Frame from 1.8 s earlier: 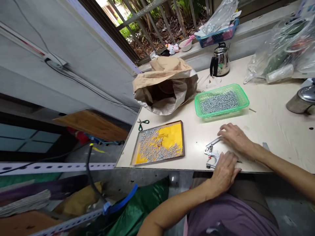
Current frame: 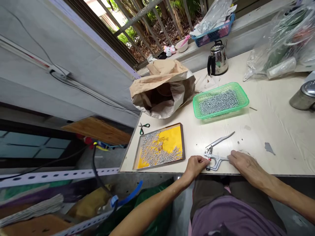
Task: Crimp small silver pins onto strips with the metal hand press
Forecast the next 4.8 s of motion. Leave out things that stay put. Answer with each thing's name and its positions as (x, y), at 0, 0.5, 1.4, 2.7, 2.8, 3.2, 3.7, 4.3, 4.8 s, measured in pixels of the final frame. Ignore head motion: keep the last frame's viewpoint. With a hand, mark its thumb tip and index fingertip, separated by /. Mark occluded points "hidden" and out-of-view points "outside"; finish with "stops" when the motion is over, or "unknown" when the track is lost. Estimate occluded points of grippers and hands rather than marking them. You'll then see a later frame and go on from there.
metal hand press pliers: (216, 156) (216, 158) (226, 156) (216, 152) (216, 152) (218, 149) (215, 155) (217, 153) (217, 153)
left hand: (210, 160)/(207, 165) (213, 164)/(204, 170) (228, 162)/(230, 146) (245, 173)/(240, 156) (246, 173)/(239, 155) (246, 176)/(238, 155) (195, 152)/(198, 150) (177, 145)/(179, 148) (210, 158)/(208, 161)
right hand: (236, 160)/(230, 165) (228, 161)/(222, 142) (235, 163)/(226, 144) (228, 131)/(229, 132) (223, 134)/(221, 135) (207, 156)/(210, 158) (204, 115)/(201, 114) (229, 157)/(225, 157) (235, 156)/(230, 161)

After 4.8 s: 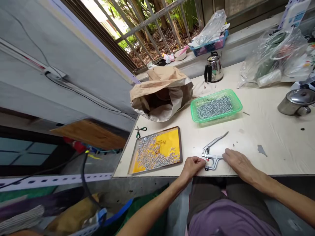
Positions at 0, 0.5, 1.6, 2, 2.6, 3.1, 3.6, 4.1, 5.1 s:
metal hand press pliers: (214, 155) (215, 156) (220, 153) (226, 150) (214, 150) (212, 156) (211, 153) (211, 154) (215, 155)
left hand: (208, 161)/(205, 164) (209, 161)/(206, 166) (218, 160)/(216, 152) (225, 158)/(225, 147) (229, 159)/(231, 150) (238, 169)/(238, 157) (212, 162)/(216, 157) (170, 148)/(171, 150) (209, 161)/(206, 165)
right hand: (231, 157)/(226, 163) (230, 159)/(225, 162) (228, 158)/(224, 148) (233, 155)/(229, 149) (231, 150)/(228, 140) (211, 151)/(211, 152) (198, 133)/(197, 138) (214, 137)/(212, 139) (231, 159)/(228, 163)

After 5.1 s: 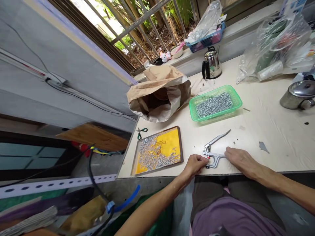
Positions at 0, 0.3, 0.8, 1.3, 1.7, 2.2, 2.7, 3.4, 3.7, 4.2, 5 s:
metal hand press pliers: (215, 153) (215, 155) (215, 156) (220, 153) (227, 152) (228, 152) (213, 156) (210, 159) (210, 159) (214, 158) (215, 157)
left hand: (210, 160)/(207, 164) (213, 163)/(207, 167) (213, 164)/(206, 169) (218, 161)/(216, 154) (228, 160)/(227, 146) (230, 154)/(228, 149) (240, 171)/(240, 160) (178, 151)/(181, 150) (172, 146)/(174, 150) (204, 158)/(204, 159) (209, 163)/(205, 167)
right hand: (232, 157)/(228, 161) (230, 158)/(226, 161) (229, 161)/(218, 139) (230, 157)/(225, 148) (236, 156)/(229, 146) (234, 153)/(231, 149) (225, 135)/(224, 136) (200, 123)/(198, 124) (212, 123)/(209, 121) (227, 159)/(228, 163) (227, 160)/(228, 165)

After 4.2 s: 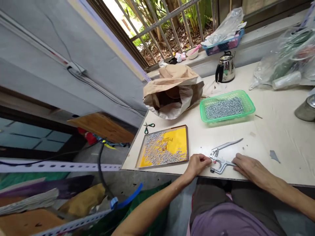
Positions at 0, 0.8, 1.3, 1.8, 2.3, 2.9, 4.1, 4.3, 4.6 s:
metal hand press pliers: (222, 161) (223, 160) (222, 161) (222, 161) (233, 160) (235, 159) (220, 155) (217, 165) (217, 165)
left hand: (210, 160)/(210, 161) (215, 165)/(211, 169) (219, 168)/(212, 171) (221, 169)/(210, 172) (232, 168)/(234, 155) (236, 160)/(233, 161) (218, 180)/(226, 175) (181, 151)/(184, 150) (178, 147)/(180, 150)
right hand: (235, 163)/(235, 168) (235, 164)/(235, 170) (237, 167)/(233, 166) (236, 166)/(227, 147) (237, 166)/(226, 147) (241, 158)/(240, 162) (207, 162)/(208, 167) (205, 153)/(202, 157) (222, 119)/(216, 114)

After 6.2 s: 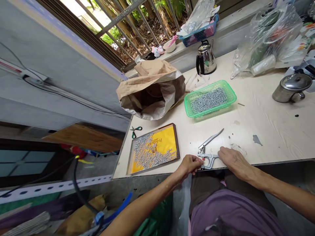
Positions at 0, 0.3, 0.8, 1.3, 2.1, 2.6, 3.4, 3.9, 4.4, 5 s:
metal hand press pliers: (210, 154) (210, 154) (210, 154) (221, 152) (208, 148) (206, 156) (208, 153) stops
left hand: (206, 161)/(201, 165) (206, 161)/(202, 165) (207, 161)/(202, 166) (222, 157)/(222, 143) (225, 156)/(227, 147) (232, 163)/(235, 155) (175, 150)/(174, 154) (175, 150)/(177, 152) (170, 147)/(171, 149) (171, 141)/(172, 145)
right hand: (227, 158)/(221, 161) (225, 157)/(220, 158) (223, 156)/(217, 138) (226, 157)/(222, 143) (227, 148)/(223, 139) (206, 149)/(207, 152) (205, 117)/(201, 115) (210, 134)/(207, 134) (215, 138)/(214, 138) (218, 145)/(217, 144)

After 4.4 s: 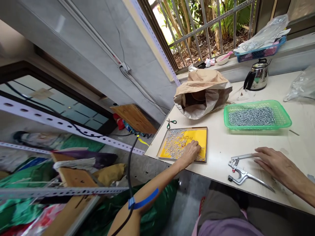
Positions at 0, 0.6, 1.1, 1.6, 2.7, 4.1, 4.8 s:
metal hand press pliers: (242, 170) (242, 170) (242, 169) (242, 170) (240, 173) (258, 171) (242, 168)
left hand: (199, 149)/(198, 151) (200, 144)/(199, 147) (212, 157)/(213, 158) (235, 172)/(230, 174) (239, 179)/(227, 180) (260, 174)/(255, 172) (275, 197)/(275, 181)
right hand: (256, 158)/(251, 157) (258, 167)/(253, 165) (258, 179)/(253, 179) (261, 180)/(255, 183) (255, 184)/(251, 157) (265, 171)/(266, 174) (267, 150)/(265, 151)

